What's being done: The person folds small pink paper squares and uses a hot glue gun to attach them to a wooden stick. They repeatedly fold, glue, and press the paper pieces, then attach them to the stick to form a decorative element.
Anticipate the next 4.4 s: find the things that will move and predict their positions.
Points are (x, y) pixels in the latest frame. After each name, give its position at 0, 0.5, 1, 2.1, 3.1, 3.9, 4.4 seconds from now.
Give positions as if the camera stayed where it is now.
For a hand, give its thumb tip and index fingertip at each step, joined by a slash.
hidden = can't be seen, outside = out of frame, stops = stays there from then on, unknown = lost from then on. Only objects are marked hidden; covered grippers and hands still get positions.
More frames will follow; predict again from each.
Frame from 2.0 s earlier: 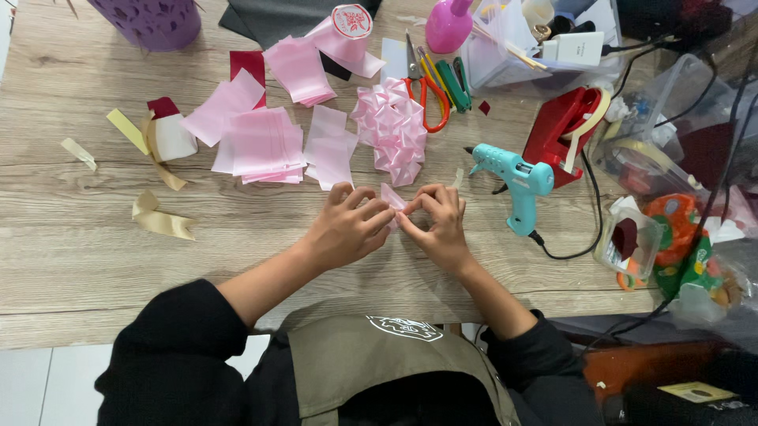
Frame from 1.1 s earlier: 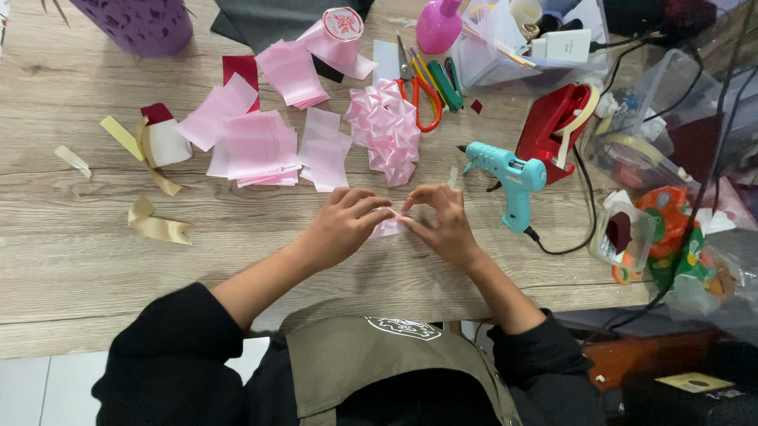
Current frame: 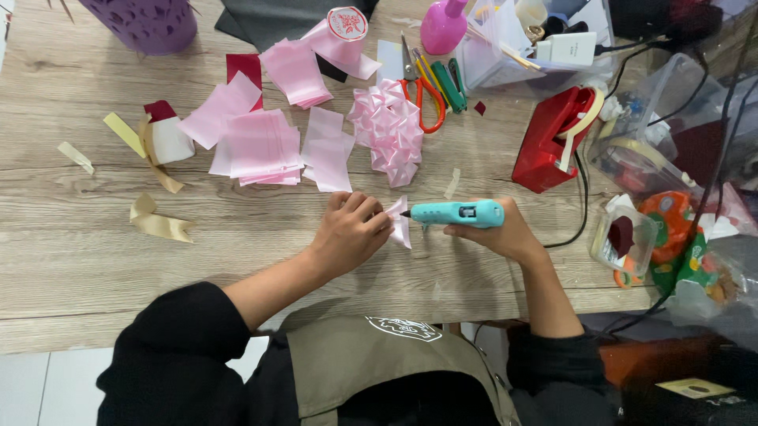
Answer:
turquoise hot glue gun: (462, 214) (455, 212) (456, 213) (510, 176) stops
right hand: (445, 233)/(472, 232) (436, 230)/(469, 227) (441, 231)/(469, 227) (406, 207)/(402, 198) (402, 219)/(402, 218) (407, 221)/(401, 220) (424, 229)/(403, 224)

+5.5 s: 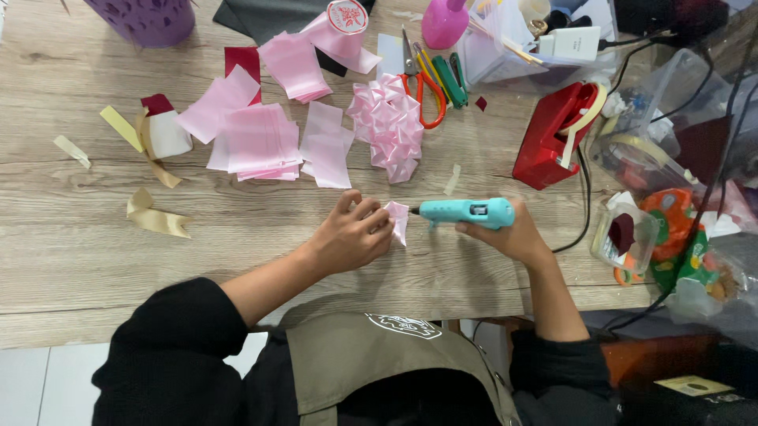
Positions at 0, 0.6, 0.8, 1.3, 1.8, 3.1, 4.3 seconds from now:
turquoise hot glue gun: (471, 213) (456, 217) (455, 217) (498, 188) (510, 176) stops
left hand: (393, 230)/(385, 231) (393, 227)/(384, 229) (393, 228)/(383, 230) (391, 228)/(384, 228) (396, 236)/(394, 219) stops
right hand: (458, 229)/(480, 227) (445, 234)/(476, 231) (443, 234)/(477, 230) (470, 204)/(500, 210) (499, 187)/(578, 175) (405, 218)/(408, 219) (413, 207)/(406, 196)

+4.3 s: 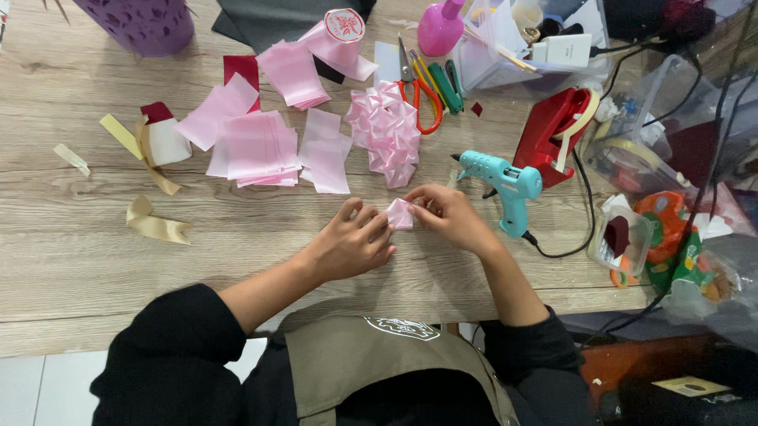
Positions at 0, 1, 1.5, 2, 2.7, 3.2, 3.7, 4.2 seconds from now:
folded pink ribbon piece: (399, 214) (387, 190) (389, 193) (358, 147) (367, 165) stops
pink ribbon rectangle: (326, 166) (326, 166) (326, 166) (326, 166) (326, 166) (325, 164) (387, 235) (393, 241)
left hand: (395, 243)/(390, 229) (382, 203)/(360, 181) (382, 200)/(365, 196) (378, 141)/(374, 141) (343, 200)/(331, 190) (338, 189)/(344, 184) (399, 251)/(393, 250) (398, 252)/(389, 250)
right hand: (412, 210)/(405, 200) (392, 200)/(393, 203) (396, 204)/(400, 196) (407, 229)/(408, 244) (401, 217)/(405, 226) (419, 197)/(427, 199) (439, 185)/(442, 186) (543, 231)/(543, 217)

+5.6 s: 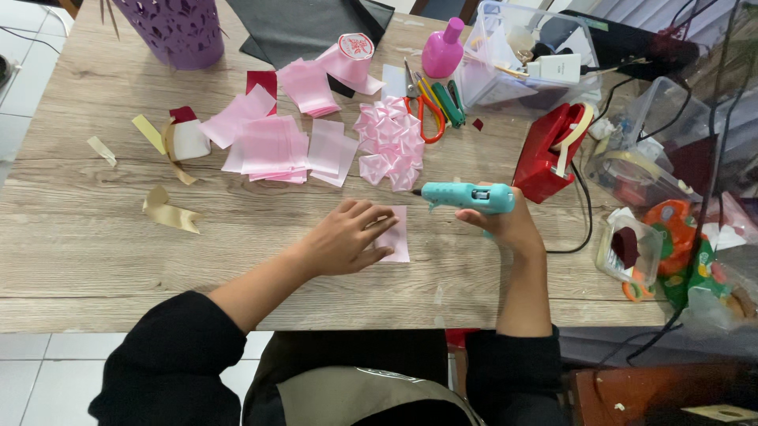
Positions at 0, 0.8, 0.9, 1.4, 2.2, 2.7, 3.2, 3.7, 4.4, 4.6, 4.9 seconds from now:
turquoise hot glue gun: (473, 198) (457, 202) (457, 201) (473, 192) (495, 172) stops
folded pink ribbon piece: (374, 168) (374, 168) (374, 168) (374, 168) (374, 168) (374, 168) (374, 168) (374, 168) (374, 168) (374, 168) (504, 240)
pink ribbon rectangle: (392, 234) (393, 232) (393, 233) (393, 233) (396, 219) stops
left hand: (394, 248)/(395, 221) (391, 249)/(393, 219) (391, 248)/(392, 219) (392, 248)/(391, 219) (383, 242)/(377, 217) (386, 241)/(376, 214) (385, 239)/(378, 212) (383, 240)/(386, 212) (386, 239)/(389, 212) (388, 239)/(381, 220) (393, 239)/(381, 211)
right hand: (455, 216)/(476, 211) (443, 210)/(475, 214) (442, 209)/(476, 215) (456, 201)/(477, 210) (409, 209)/(421, 200) (405, 205)/(402, 203) (401, 213)/(396, 210) (405, 209)/(398, 211) (403, 212)/(397, 211) (431, 212)/(445, 183) (528, 181)/(575, 145)

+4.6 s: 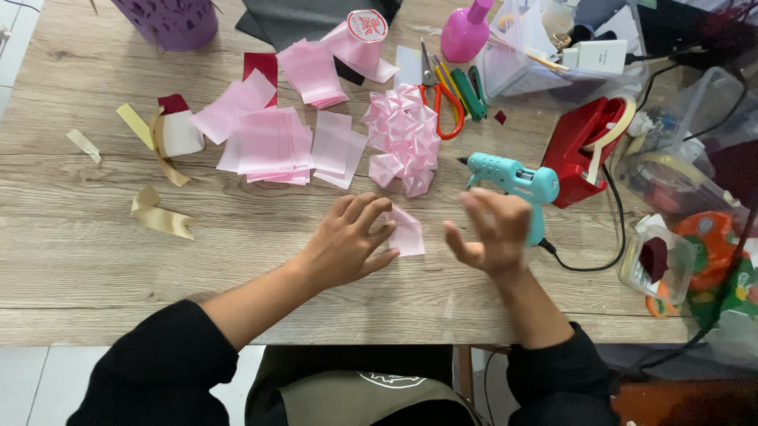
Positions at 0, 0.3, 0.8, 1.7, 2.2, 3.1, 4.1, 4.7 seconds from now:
turquoise hot glue gun: (519, 181) (519, 181) (519, 181) (519, 181) (521, 186) (497, 216) (491, 216) (524, 171)
folded pink ribbon piece: (384, 169) (526, 262) (498, 233) (377, 153) (373, 156) (366, 161) stops
left hand: (396, 251)/(389, 230) (402, 252)/(389, 221) (409, 238)/(390, 240) (395, 154)/(403, 151) (392, 167)/(409, 126) (405, 312)/(416, 233) (408, 308)/(419, 230) (412, 292)/(401, 232)
right hand: (445, 226)/(463, 197) (559, 200)/(618, 159) (547, 183)/(541, 183) (520, 227)/(514, 233) (515, 211)/(554, 179) (482, 232)/(504, 237) (472, 229)/(507, 238) (502, 179)/(531, 158)

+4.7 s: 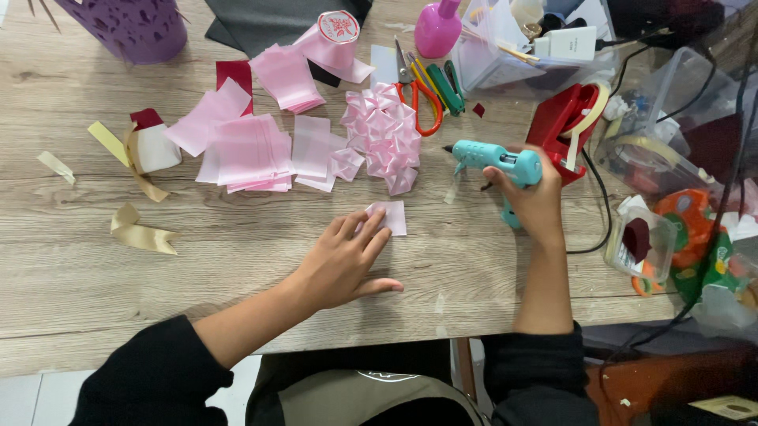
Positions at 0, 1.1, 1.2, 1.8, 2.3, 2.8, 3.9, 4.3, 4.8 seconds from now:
turquoise hot glue gun: (503, 162) (503, 168) (503, 168) (503, 168) (503, 168) (503, 168) (503, 168) (502, 173) (450, 211)
left hand: (401, 290)/(387, 231) (365, 230)/(367, 224) (367, 227)/(368, 217) (369, 230)/(364, 232) (371, 234)/(368, 234) (383, 247)/(380, 225) (385, 233)/(370, 223) (376, 231)/(378, 221) (376, 231)/(376, 220)
right hand: (483, 172)/(510, 149) (403, 219)/(398, 213) (398, 220)/(396, 217) (395, 218)/(391, 220) (396, 219)/(391, 222) (395, 221)/(394, 224) (550, 166)/(622, 144) (463, 191)/(482, 190) (439, 230)/(470, 231)

